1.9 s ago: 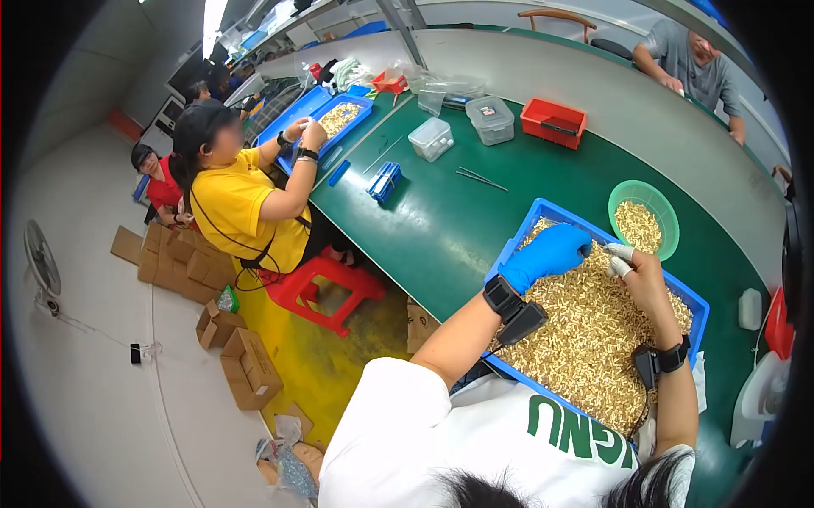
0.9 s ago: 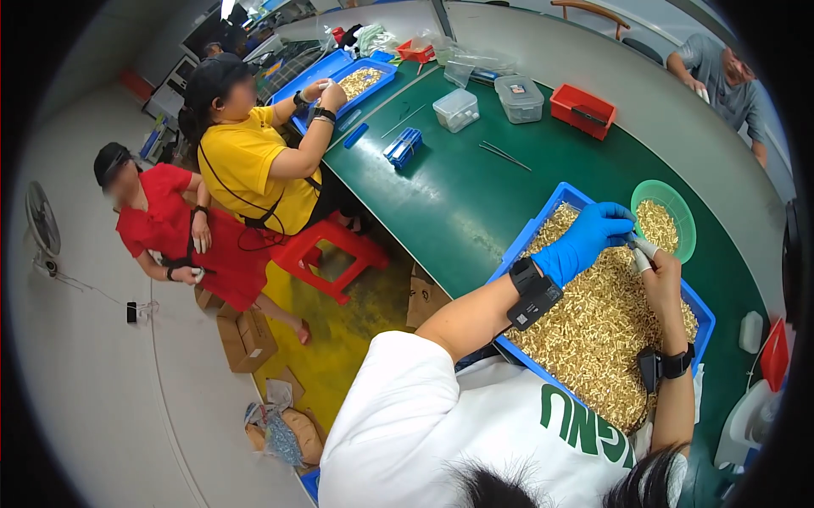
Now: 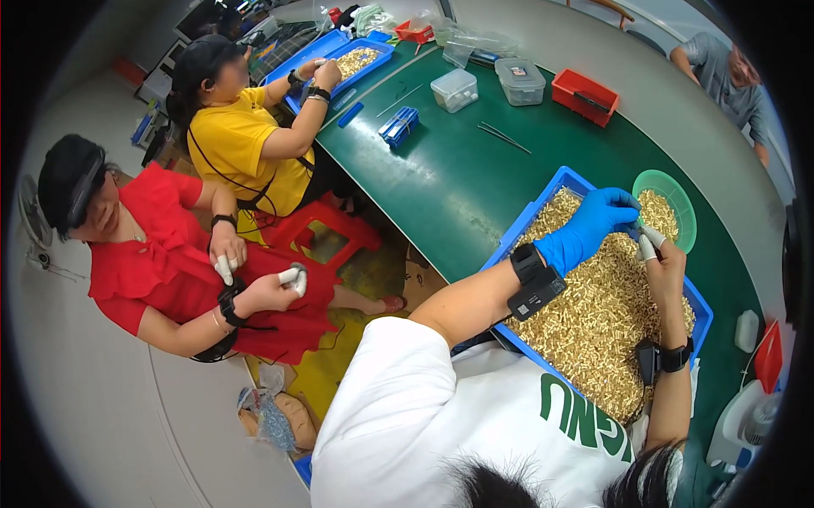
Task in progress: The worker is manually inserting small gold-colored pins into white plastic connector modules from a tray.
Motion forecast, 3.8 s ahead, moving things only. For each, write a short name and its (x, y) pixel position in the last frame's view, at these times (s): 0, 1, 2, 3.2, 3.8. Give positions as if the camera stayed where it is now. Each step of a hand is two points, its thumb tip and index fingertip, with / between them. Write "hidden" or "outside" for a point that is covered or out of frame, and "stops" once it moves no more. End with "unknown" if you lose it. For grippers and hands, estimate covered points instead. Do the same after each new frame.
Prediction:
small thin metal rod tool: (646, 237) (627, 288) hidden hidden hidden
left hand: (632, 210)/(636, 206) (580, 232)/(585, 220) (398, 222)/(392, 225) (395, 210)/(388, 208) (367, 181)/(373, 179)
right hand: (645, 240)/(642, 226) (609, 274)/(609, 259) (360, 321)/(329, 266) (360, 314)/(335, 263) (372, 316)/(338, 276)

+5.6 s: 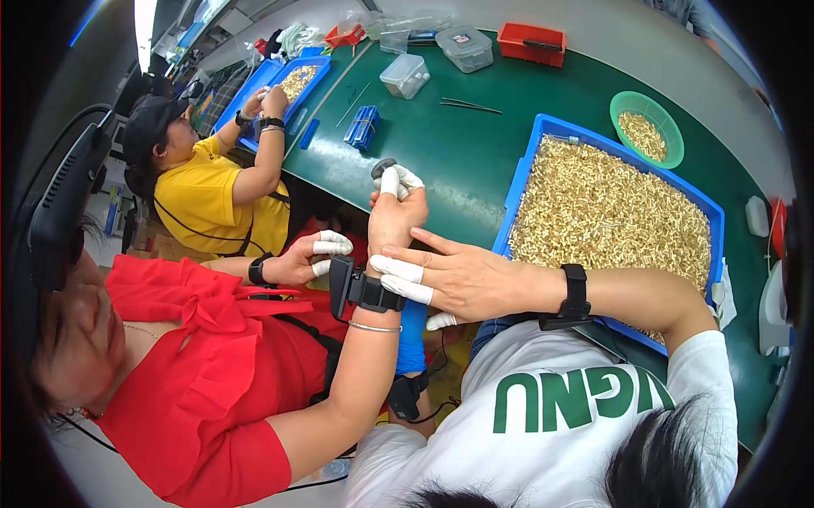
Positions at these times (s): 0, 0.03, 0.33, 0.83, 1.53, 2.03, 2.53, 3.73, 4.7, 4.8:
left hand: (374, 180)/(382, 175) (373, 180)/(382, 175) (373, 178)/(380, 175) (372, 180)/(381, 177) (377, 190)/(381, 187) (410, 227)/(404, 225) (488, 250)/(502, 253) (566, 98)/(561, 93) (592, 107)/(596, 109) (593, 108)/(596, 111)
right hand: (429, 310)/(385, 276) (431, 315)/(385, 277) (434, 318)/(384, 282) (431, 308)/(378, 283) (428, 298)/(384, 285) (450, 294)/(421, 280) (538, 216)/(517, 194) (570, 240)/(540, 212) (575, 234)/(546, 206) (576, 235)/(546, 208)

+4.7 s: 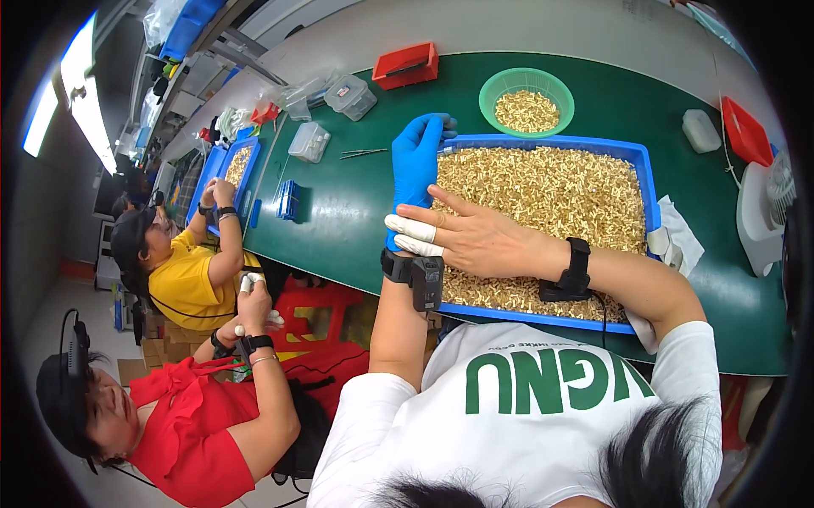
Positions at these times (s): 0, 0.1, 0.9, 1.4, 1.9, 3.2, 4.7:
left hand: (437, 118)/(448, 115) (438, 119)/(449, 117) (450, 134)/(467, 132) (461, 133)/(478, 132) (411, 113)/(408, 103) (472, 166)/(471, 158) (475, 164)/(482, 159)
right hand: (444, 250)/(400, 238) (446, 250)/(401, 240) (445, 250)/(416, 243) (448, 247)/(417, 242) (445, 252)/(398, 242) (489, 159)/(467, 146) (489, 163)/(479, 154)

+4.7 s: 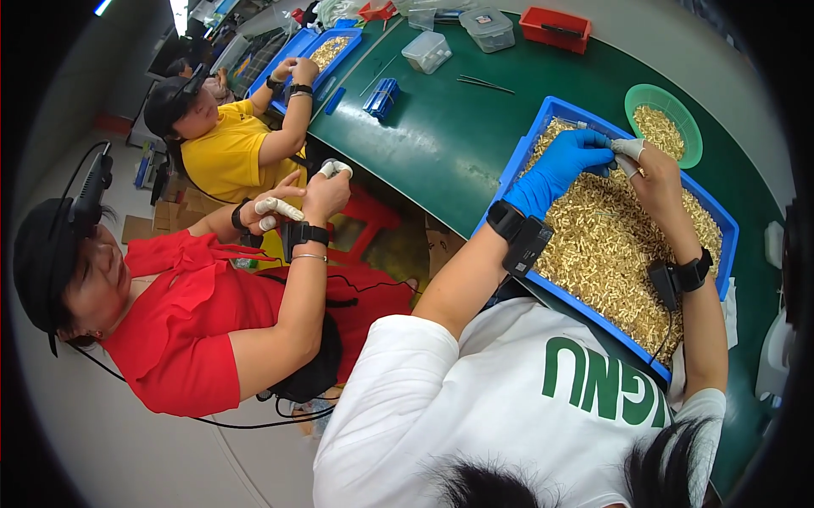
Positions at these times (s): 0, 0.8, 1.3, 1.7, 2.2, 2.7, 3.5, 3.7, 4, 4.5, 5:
left hand: (609, 152)/(613, 150) (322, 241)/(317, 225) (292, 245)/(289, 235) (294, 250)/(282, 238) (305, 254)/(274, 236) (308, 254)/(278, 232) (345, 254)/(353, 240) (357, 207)/(361, 196) (355, 186)/(352, 175) (316, 164)/(310, 156) (322, 168)/(320, 161)
right hand: (622, 158)/(619, 145) (605, 189)/(604, 180) (608, 193)/(608, 185) unknown

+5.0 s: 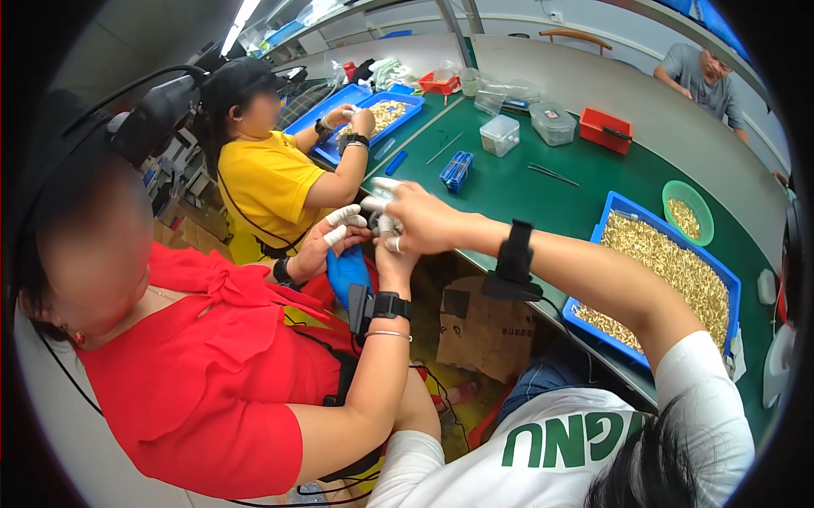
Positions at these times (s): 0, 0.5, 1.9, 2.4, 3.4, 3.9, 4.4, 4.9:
left hand: (388, 227)/(387, 219) (388, 222)/(387, 221) (365, 236)/(364, 235) (456, 309)/(467, 304) (611, 190)/(614, 189) (635, 271)/(634, 259) (636, 264)/(632, 253) (645, 228)/(642, 227)
right hand: (389, 243)/(379, 224) (401, 270)/(382, 264) (391, 223)/(372, 215) (507, 258)/(495, 251) (641, 230)/(639, 224) (664, 284)/(663, 277) (660, 249)/(658, 242) (667, 243)/(664, 234)

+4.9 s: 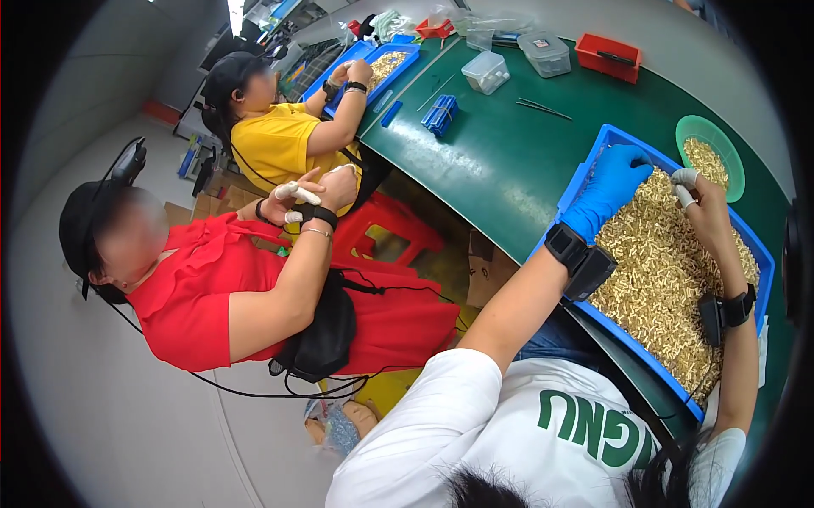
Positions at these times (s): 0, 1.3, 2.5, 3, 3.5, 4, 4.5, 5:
small thin metal rod tool: (689, 190) (685, 192) (680, 195) (678, 199) (677, 202) (688, 194) (691, 178) (671, 176)
left hand: (649, 169)/(648, 168) (657, 171)/(660, 162) (479, 180)/(466, 165) (463, 204)/(449, 190) (398, 119)/(371, 142) (564, 74)/(573, 80) (675, 149)/(674, 155) (669, 170)/(666, 169)
right hand: (680, 191)/(676, 179) (678, 186)/(675, 176) (667, 189)/(667, 184) (665, 195)/(666, 191) (663, 200)/(664, 192) (671, 188)/(669, 181) (687, 175)/(687, 167) (676, 183)/(675, 173)

